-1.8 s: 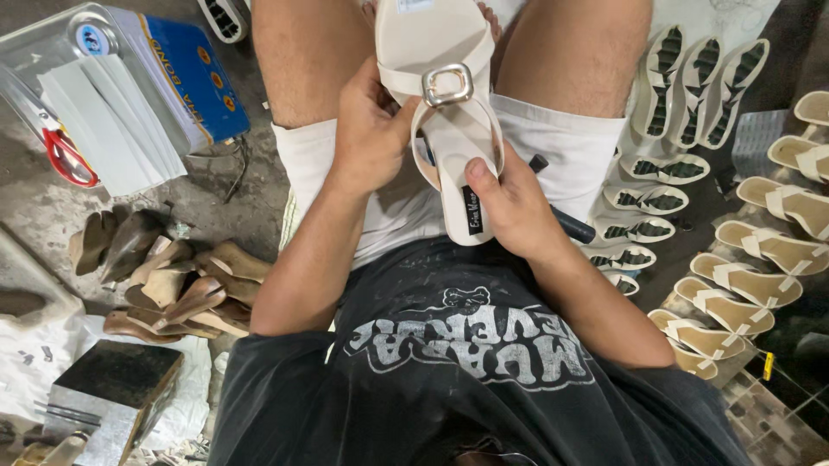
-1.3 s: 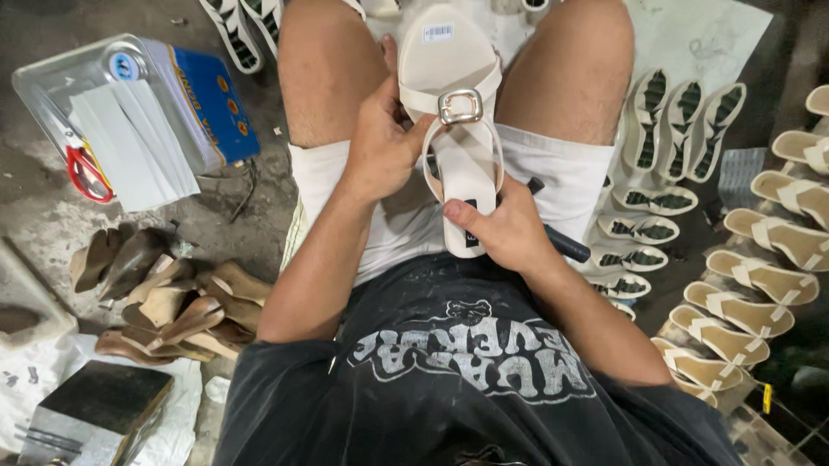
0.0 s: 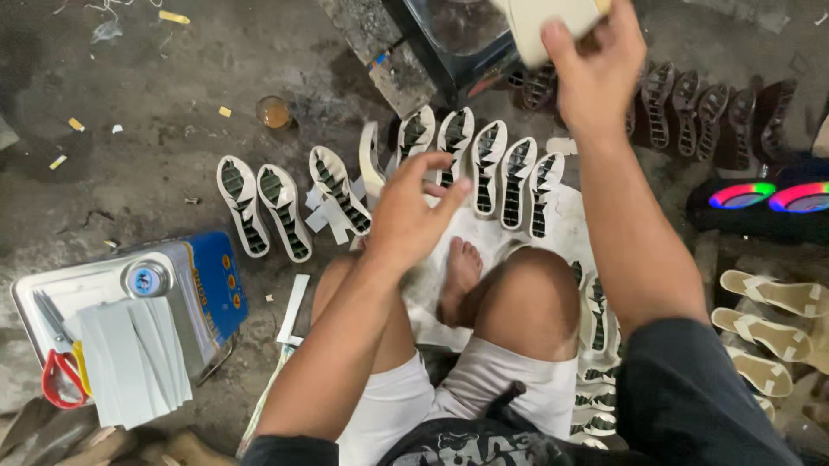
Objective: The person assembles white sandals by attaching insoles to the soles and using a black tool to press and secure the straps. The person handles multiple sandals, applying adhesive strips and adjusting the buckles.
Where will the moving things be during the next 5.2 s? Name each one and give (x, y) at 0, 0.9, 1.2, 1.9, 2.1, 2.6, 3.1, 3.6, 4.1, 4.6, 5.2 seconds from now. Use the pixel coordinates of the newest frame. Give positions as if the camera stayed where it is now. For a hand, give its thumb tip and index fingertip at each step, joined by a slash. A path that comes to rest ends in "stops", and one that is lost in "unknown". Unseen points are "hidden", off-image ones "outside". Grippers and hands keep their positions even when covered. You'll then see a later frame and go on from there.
white buckled wedge sandal: hidden (469, 143) (448, 392) (421, 353) (427, 366) (425, 351) (424, 348) (430, 353) (446, 343) (467, 348) (465, 345)
black-handled hammer: (512, 409) (512, 409) (512, 409) (506, 378) (524, 391) (490, 362) (486, 349) (491, 302) (541, 384) (570, 439) (573, 462)
left hand: (466, 184)/(446, 158) (354, 139)/(361, 82) (514, 351)/(536, 274) (420, 316)/(401, 273) (433, 305)/(418, 279) (428, 288)/(421, 285) (434, 288)/(423, 278) (438, 287)/(419, 292) (475, 398)/(465, 303) (486, 394)/(504, 342) (488, 414)/(489, 376)
right hand: (552, 34)/(573, 17) (541, 212)/(498, 213) (511, 304)/(477, 305) (503, 391)/(503, 357) (514, 393)/(517, 359) (457, 352)/(457, 340) (451, 346)/(453, 336) (458, 298)/(457, 290) (504, 386)/(502, 365) (520, 422)/(523, 405) (521, 448)/(521, 436)

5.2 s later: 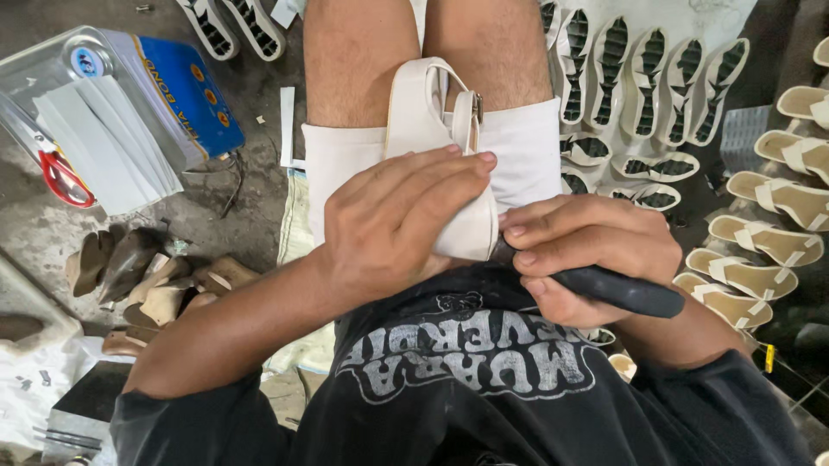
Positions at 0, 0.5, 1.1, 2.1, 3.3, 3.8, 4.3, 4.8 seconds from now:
white buckled wedge sandal: (440, 140) (440, 151) (449, 182) (407, 158) (426, 164) (442, 165) (370, 155) (390, 170)
black-handled hammer: (589, 281) (582, 278) (560, 238) (530, 240) (528, 211) (515, 196) (510, 197) (480, 210)
left hand: (477, 230)/(475, 179) (469, 216)/(465, 214) (440, 243)/(406, 192) (449, 226)/(418, 182) (446, 226)/(421, 180) (448, 224)/(420, 178) (390, 179)/(314, 73) (368, 124)/(370, 90)
right hand: (519, 268)/(519, 253) (516, 277)/(516, 261) (525, 253)/(516, 242) (488, 237)/(486, 227) (483, 222)/(482, 209) (471, 209)/(477, 198) (473, 218)/(473, 204) (438, 219)/(441, 201)

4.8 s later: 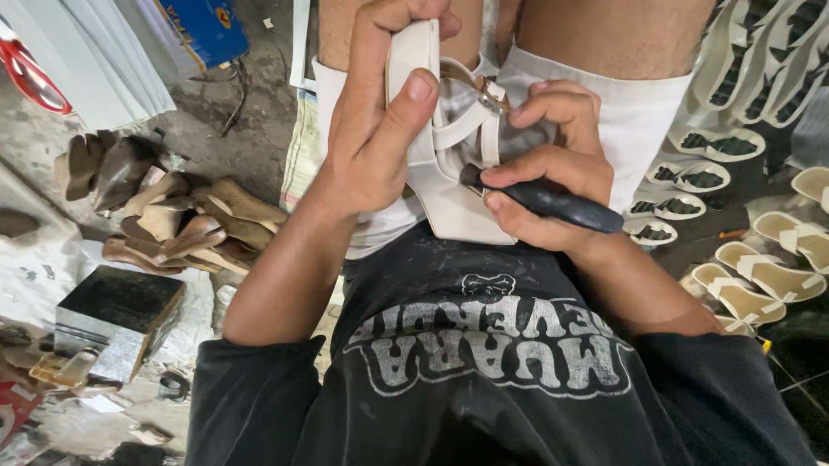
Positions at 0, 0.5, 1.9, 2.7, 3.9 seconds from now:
white buckled wedge sandal: (444, 142) (448, 141) (461, 178) (473, 195) (540, 84)
black-handled hammer: (541, 198) (552, 188) (606, 264) (621, 259) (685, 307)
left hand: (426, 79)/(431, 23) (440, 93)/(445, 31) (477, 148)/(476, 115) (473, 160)/(485, 133) (574, 229)/(654, 260)
right hand: (487, 201)/(495, 180) (486, 197)/(494, 164) (519, 271)/(531, 247) (527, 256)/(541, 238) (613, 298)/(629, 270)

